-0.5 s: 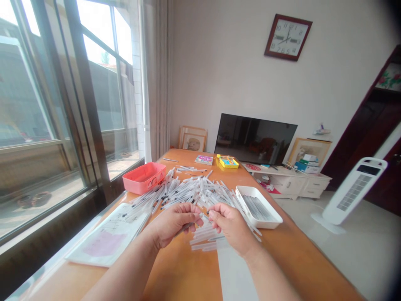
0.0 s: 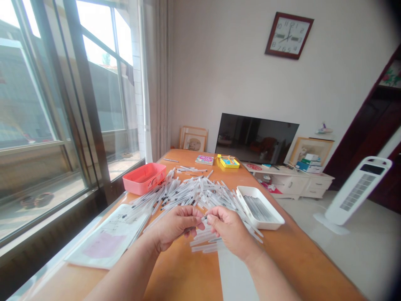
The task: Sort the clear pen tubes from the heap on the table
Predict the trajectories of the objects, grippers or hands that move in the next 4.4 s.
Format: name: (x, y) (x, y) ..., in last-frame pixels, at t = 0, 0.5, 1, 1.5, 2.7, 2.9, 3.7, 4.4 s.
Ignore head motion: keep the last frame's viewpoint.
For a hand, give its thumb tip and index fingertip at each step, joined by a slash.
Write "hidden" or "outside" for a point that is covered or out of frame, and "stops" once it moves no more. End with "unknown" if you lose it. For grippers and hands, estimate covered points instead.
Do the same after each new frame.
clear pen tube: (199, 219) (201, 221) (203, 222) (203, 224) (206, 222) (207, 222) (210, 218) (212, 215)
left hand: (202, 220)/(203, 221) (203, 223)/(203, 223) (207, 225)/(205, 225) (206, 227)/(205, 225) (208, 226)/(206, 224) (208, 224)/(206, 223) (208, 220)/(208, 232) (210, 219)/(208, 230)
right hand: (210, 216)/(206, 217) (209, 217)/(207, 223) (209, 213)/(210, 228) (209, 215)/(214, 229) (212, 214)/(217, 228) (213, 211)/(217, 228) (217, 210)/(221, 223) (218, 205)/(222, 220)

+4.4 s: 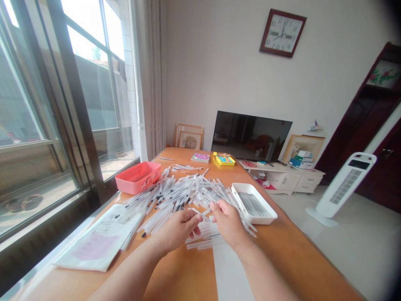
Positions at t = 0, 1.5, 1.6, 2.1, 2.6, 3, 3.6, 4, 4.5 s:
clear pen tube: (206, 212) (225, 203) (226, 202) (226, 202) (226, 202) (223, 202) (213, 202) (198, 210) (196, 210)
left hand: (204, 217)/(202, 228) (184, 214)/(192, 207) (185, 214)/(194, 207) (190, 215)/(196, 213) (192, 211)/(195, 212) (198, 210)/(199, 208) (194, 204)/(195, 202) (186, 197)/(190, 199) (186, 198)/(188, 194)
right hand: (212, 203)/(216, 217) (232, 196)/(233, 201) (232, 197)/(232, 201) (234, 195)/(233, 200) (234, 194)/(233, 200) (235, 193)/(234, 199) (228, 197)/(228, 202) (207, 213)/(206, 216) (202, 216)/(200, 217)

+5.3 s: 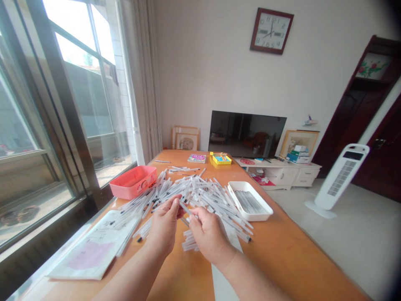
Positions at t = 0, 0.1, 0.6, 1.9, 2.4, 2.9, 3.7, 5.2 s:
clear pen tube: (189, 212) (190, 211) (202, 203) (173, 216) hidden hidden hidden hidden
left hand: (180, 200)/(182, 196) (180, 200)/(182, 195) (188, 204)/(188, 208) (180, 200)/(180, 204) (174, 200)/(171, 201) (176, 219)/(182, 219) (183, 226)/(187, 230) (226, 194)/(223, 196)
right hand: (193, 218)/(188, 217) (194, 217)/(189, 216) (210, 201)/(210, 199) (246, 200)/(245, 207) (234, 198)/(233, 200) (221, 207)/(219, 210) (218, 215)/(215, 216) (245, 190)/(241, 188)

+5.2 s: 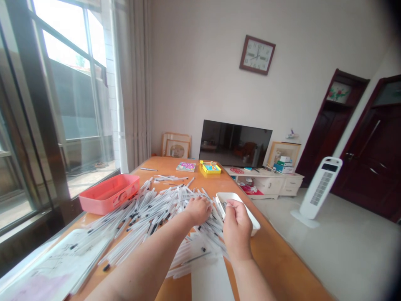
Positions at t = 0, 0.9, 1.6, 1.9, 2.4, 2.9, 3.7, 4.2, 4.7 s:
short clear pen piece: hidden (182, 290) outside outside hidden hidden hidden hidden hidden
bunch of clear pen tubes: (187, 258) (187, 258) (187, 258) (187, 258) (168, 252) (167, 251) (171, 249) (176, 250) hidden
bunch of clear pens with black tips: (202, 214) (171, 224) (149, 228) (141, 233) hidden hidden hidden hidden hidden
left hand: (212, 208)/(210, 210) (185, 218)/(183, 220) (166, 225)/(164, 226) (155, 231)/(154, 236) (143, 235)/(150, 230) (139, 240)/(141, 236) (142, 235)/(144, 233) (146, 229)/(147, 233) (184, 255)/(178, 261)
right hand: (231, 205)/(227, 202) (193, 231)/(196, 230) outside outside (181, 263)/(180, 263) (179, 265)/(184, 263) (187, 261)/(188, 262) (209, 228)/(208, 230) (208, 251)/(209, 246)

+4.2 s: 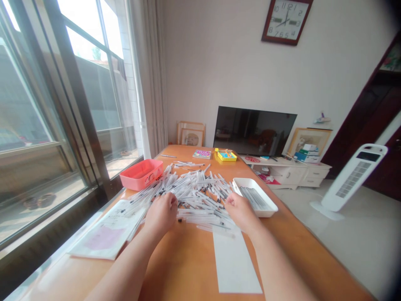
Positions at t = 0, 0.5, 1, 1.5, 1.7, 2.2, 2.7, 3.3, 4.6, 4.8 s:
thin black pen refill: hidden hidden hidden hidden (229, 194) (230, 191) (229, 193) (227, 196) (213, 202) hidden
left hand: (176, 201)/(176, 204) (210, 220)/(205, 225) (197, 210)/(194, 215) (197, 210)/(194, 215) (197, 209)/(195, 214) (202, 214)/(197, 217) (203, 216)/(198, 220) (203, 221)/(200, 224) (203, 217)/(203, 221) (202, 215)/(202, 219)
right hand: (228, 205)/(227, 207) (227, 223)/(228, 219) (226, 221)/(227, 222) unknown

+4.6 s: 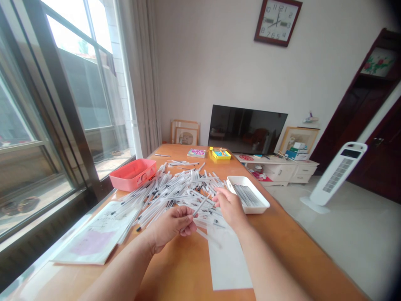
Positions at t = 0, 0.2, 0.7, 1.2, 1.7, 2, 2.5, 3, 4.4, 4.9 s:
clear pen tube: (197, 210) (195, 208) (193, 210) (189, 204) (188, 205) (189, 204) (183, 203) (164, 200) (180, 199) (198, 207)
empty clear pen tube: (209, 238) (209, 238) (209, 238) (209, 238) (209, 238) (209, 238) (185, 266) (185, 224) hidden hidden
left hand: (197, 216)/(196, 220) (195, 214)/(195, 219) (194, 214)/(194, 218) (192, 209)/(188, 214) (192, 209)/(188, 215) (192, 209)/(189, 215) (187, 203)/(186, 209) (172, 194)/(171, 196) (180, 201)/(181, 204) (194, 214)/(197, 216)
right hand: (217, 193)/(212, 191) (218, 197)/(213, 192) (211, 200)/(204, 194) (216, 199)/(215, 201) (209, 202)/(210, 204) (216, 200)/(213, 199) (184, 253)/(197, 252) (186, 210)/(189, 222) (198, 203)/(199, 201) (214, 197)/(213, 195)

